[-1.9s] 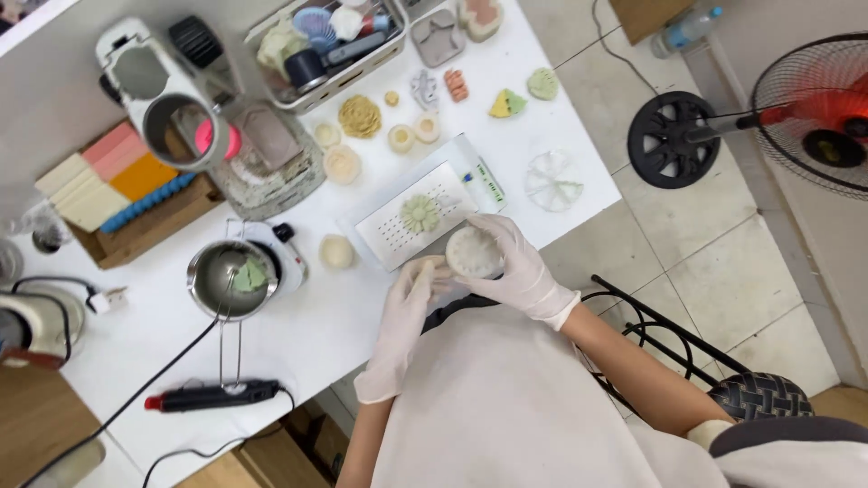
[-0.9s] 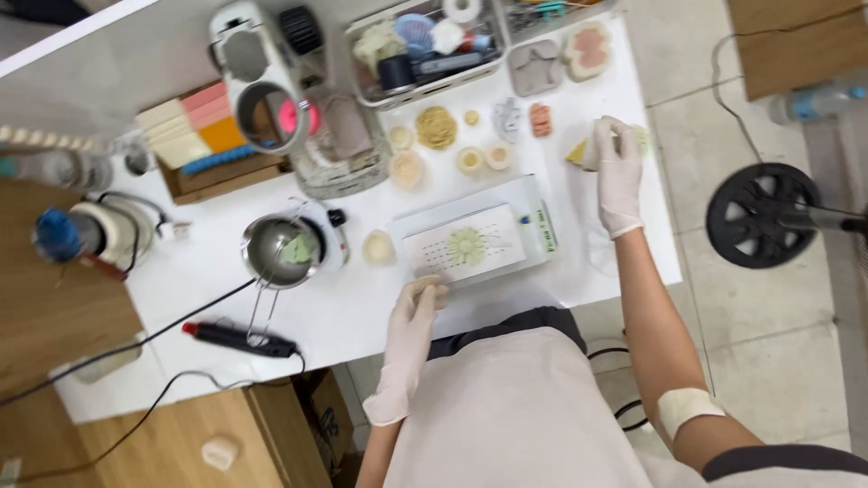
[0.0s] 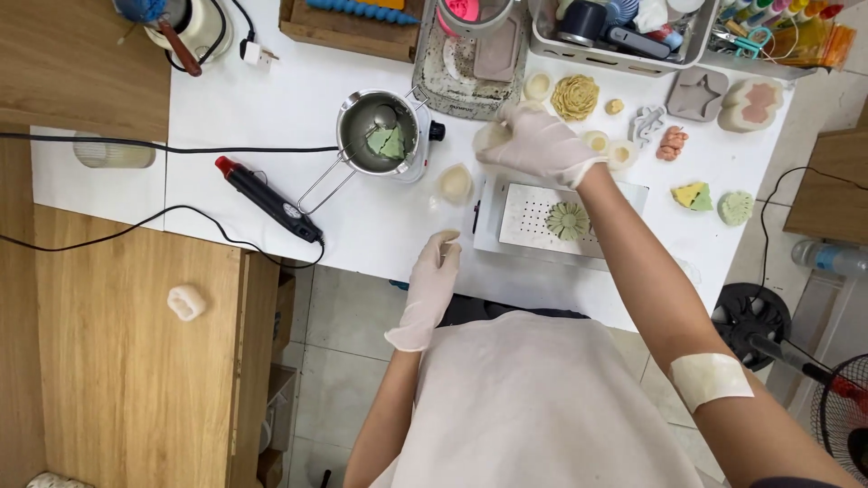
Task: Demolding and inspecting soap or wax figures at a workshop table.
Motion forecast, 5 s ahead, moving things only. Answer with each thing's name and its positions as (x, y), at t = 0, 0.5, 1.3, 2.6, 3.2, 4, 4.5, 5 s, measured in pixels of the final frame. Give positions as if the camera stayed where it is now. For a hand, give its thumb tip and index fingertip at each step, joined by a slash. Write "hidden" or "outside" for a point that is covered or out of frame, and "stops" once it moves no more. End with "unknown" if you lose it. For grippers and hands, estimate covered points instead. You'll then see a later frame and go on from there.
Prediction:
round translucent silicone mold: (494, 141) (472, 152) (491, 170) stops
pale green wax flower: (567, 221) (567, 221) (567, 221) (724, 198) hidden hidden (801, 251) (801, 251)
cream bear-shaped silicone mold: (751, 106) (751, 106) (751, 106) (751, 106) (751, 106) (813, 188) (684, 259) (650, 283)
brown wax bear figure: (757, 103) (757, 103) (757, 103) (757, 103) (757, 103) (820, 190) (686, 264) (652, 285)
left hand: (455, 249)/(455, 234) (441, 263)/(440, 243) (530, 278)/(531, 233) (551, 260)/(560, 216) (544, 255)/(552, 208) (664, 233)/(641, 180) (688, 254)/(664, 198) (655, 261)/(645, 220)
right hand: (482, 148)/(501, 125) (450, 161)/(480, 145) (552, 276)/(592, 231) (729, 206)/(762, 203) (727, 167)/(828, 142) (744, 204)/outside (662, 275)/(801, 258) (619, 324)/(764, 288)

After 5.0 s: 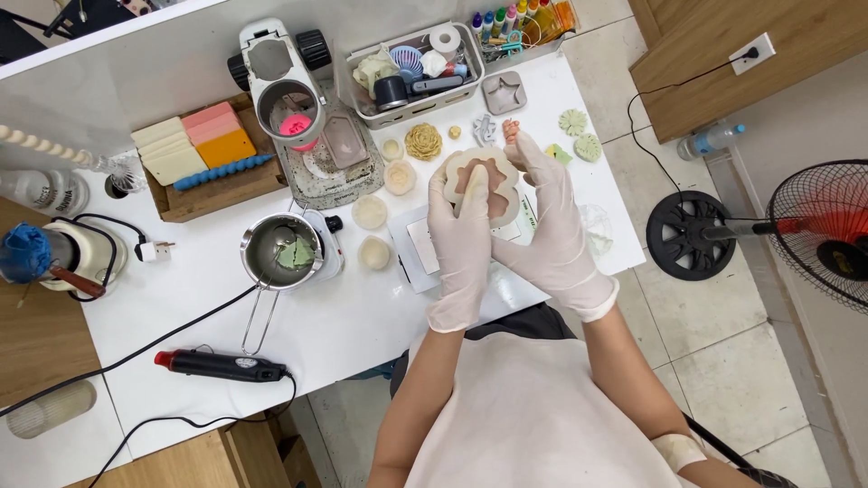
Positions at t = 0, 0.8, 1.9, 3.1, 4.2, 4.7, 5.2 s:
cream bear-shaped silicone mold: (481, 188) (481, 202) (479, 197) (495, 223) (493, 216) (474, 197) (489, 209)
brown wax bear figure: (481, 188) (481, 206) (479, 195) (497, 224) (495, 221) (470, 202) (496, 220)
left hand: (481, 175)/(464, 156) (450, 179)/(463, 179) (477, 203)/(448, 182) (457, 191)/(477, 194) (457, 196)/(477, 188) (429, 195)/(431, 163) (461, 197)/(461, 183)
right hand: (484, 231)/(522, 136) (506, 173)/(493, 190) (519, 166)/(497, 164) (529, 172)/(502, 190) (524, 169)/(495, 181) (526, 163)/(494, 160) (508, 175)/(488, 186)

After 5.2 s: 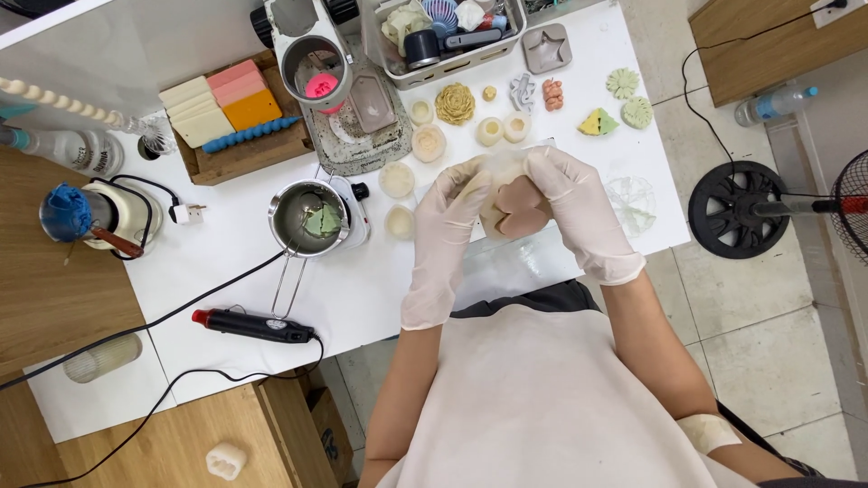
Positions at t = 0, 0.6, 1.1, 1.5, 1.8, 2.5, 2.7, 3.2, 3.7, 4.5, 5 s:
cream bear-shaped silicone mold: (513, 194) (497, 198) (497, 200) (485, 199) (501, 193) (500, 172) (499, 168) (517, 171) (518, 173) stops
brown wax bear figure: (519, 206) (499, 207) (495, 203) (475, 203) (502, 199) (486, 206) (484, 205) (502, 202) stops
left hand: (483, 179)/(484, 163) (465, 177)/(474, 166) (450, 171)/(475, 169) (440, 171)/(467, 166) (452, 169)/(476, 160) (448, 164)/(474, 130) (449, 160)/(469, 124) (486, 168)/(497, 153) (488, 176)/(510, 174) (506, 193)/(508, 173) (507, 195)/(513, 175)
right hand: (535, 157)/(513, 168) (521, 174)/(512, 179) (531, 165)/(514, 184) (522, 167)/(496, 175) (536, 153)/(508, 161) (488, 189)/(512, 137) (487, 199)/(500, 130) (505, 168)/(509, 124) (504, 166)/(511, 133) stops

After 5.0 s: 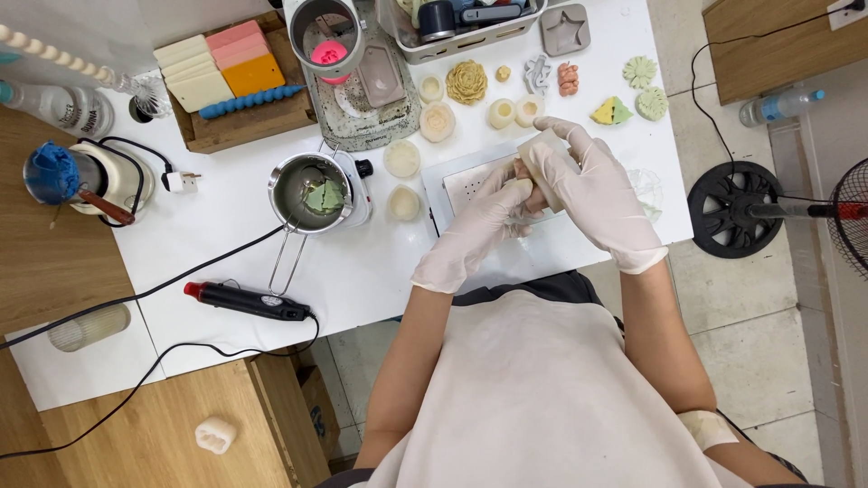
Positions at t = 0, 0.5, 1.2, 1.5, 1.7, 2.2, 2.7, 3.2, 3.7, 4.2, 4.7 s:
cream bear-shaped silicone mold: (547, 167) (555, 169) (581, 160) (573, 167) (566, 171) (589, 183) (597, 176) (606, 167) (604, 168) (596, 185) (586, 174)
brown wax bear figure: (528, 190) (513, 191) (480, 166) (478, 167) (480, 164) (522, 152) (552, 174) (528, 181) (532, 185) (525, 160) (517, 194)
left hand: (527, 183)/(532, 163) (506, 164)/(529, 190) (448, 141)/(501, 141) (445, 139)/(499, 135) (442, 144)/(497, 136) (468, 136)/(523, 115) (492, 155)/(555, 142) (472, 181)/(527, 148) (479, 189)/(546, 177) (476, 164)/(536, 119) (581, 227)/(533, 120)
right hand: (537, 153)/(542, 123) (555, 145)/(542, 125) (616, 121)/(565, 111) (619, 129)/(563, 110) (613, 133)/(556, 116) (615, 138)/(563, 130) (532, 175)/(507, 164) (613, 138)/(564, 125) (625, 139)/(564, 126) (629, 144)/(570, 133) (618, 144)/(562, 135)

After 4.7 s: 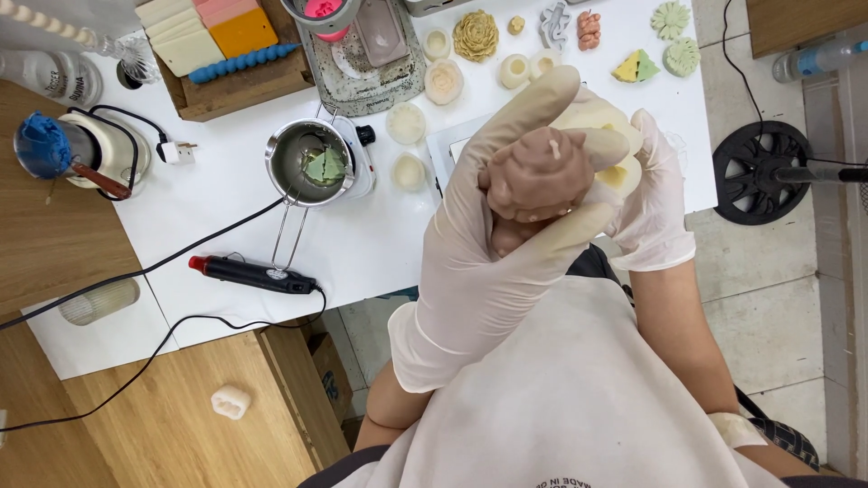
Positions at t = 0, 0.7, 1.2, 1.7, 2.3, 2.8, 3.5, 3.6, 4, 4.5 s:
cream bear-shaped silicone mold: (606, 146) (610, 151) (591, 153) (589, 168) (601, 141) (549, 134) (533, 125) stops
brown wax bear figure: (534, 183) (551, 188) (528, 170) (507, 155) (500, 121) (481, 123) (471, 157) (474, 161) (478, 176) (492, 179)
left hand: (608, 224)/(556, 94) (616, 241)/(562, 101) (566, 197)/(548, 116) (441, 154)/(519, 96) (405, 99)/(516, 68) (409, 93)/(482, 78) (412, 136)/(480, 131) (414, 137)/(484, 134) (427, 146)/(490, 151) (445, 150)/(506, 163)
right hand: (646, 114)/(582, 102) (652, 114)/(596, 109) (644, 113)/(581, 102) (687, 122)/(583, 94) (677, 121)/(610, 74) (574, 108)/(557, 102) (508, 163)/(540, 72) (490, 203)/(501, 106) (476, 207)/(478, 124) (491, 212)/(503, 125)

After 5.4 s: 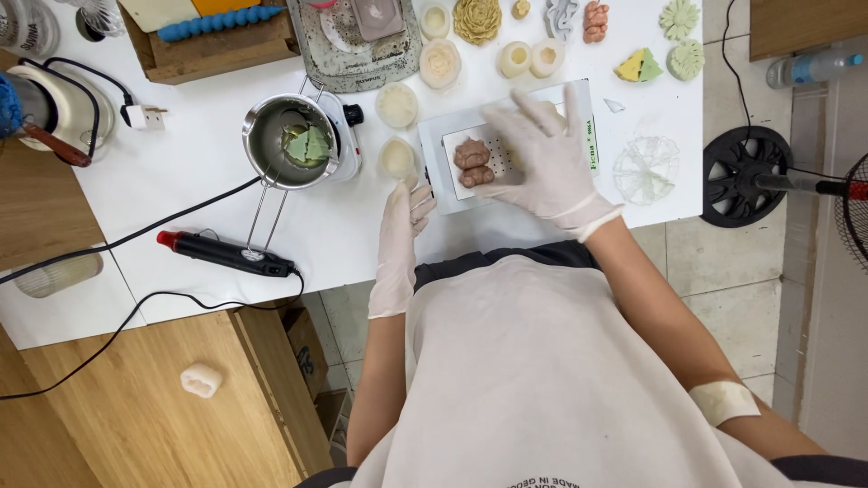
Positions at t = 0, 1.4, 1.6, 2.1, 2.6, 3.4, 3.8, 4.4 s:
cream bear-shaped silicone mold: (522, 152) (542, 192) (547, 196) (562, 201) (490, 176) (360, 225) (363, 223) (404, 212)
left hand: (397, 185)/(414, 178) (519, 165)/(512, 140) (528, 166)/(524, 141) (566, 189)/(547, 154) (476, 161)/(462, 139) (338, 220)/(340, 213) (343, 216)/(344, 210) (366, 200)/(381, 189)
right hand: (476, 200)/(485, 110) (558, 220)/(580, 193) (560, 226)/(577, 202) (580, 223)/(601, 213) (538, 210)/(545, 194) (474, 155)/(467, 149) (470, 160)/(463, 147) (503, 167)/(498, 135)

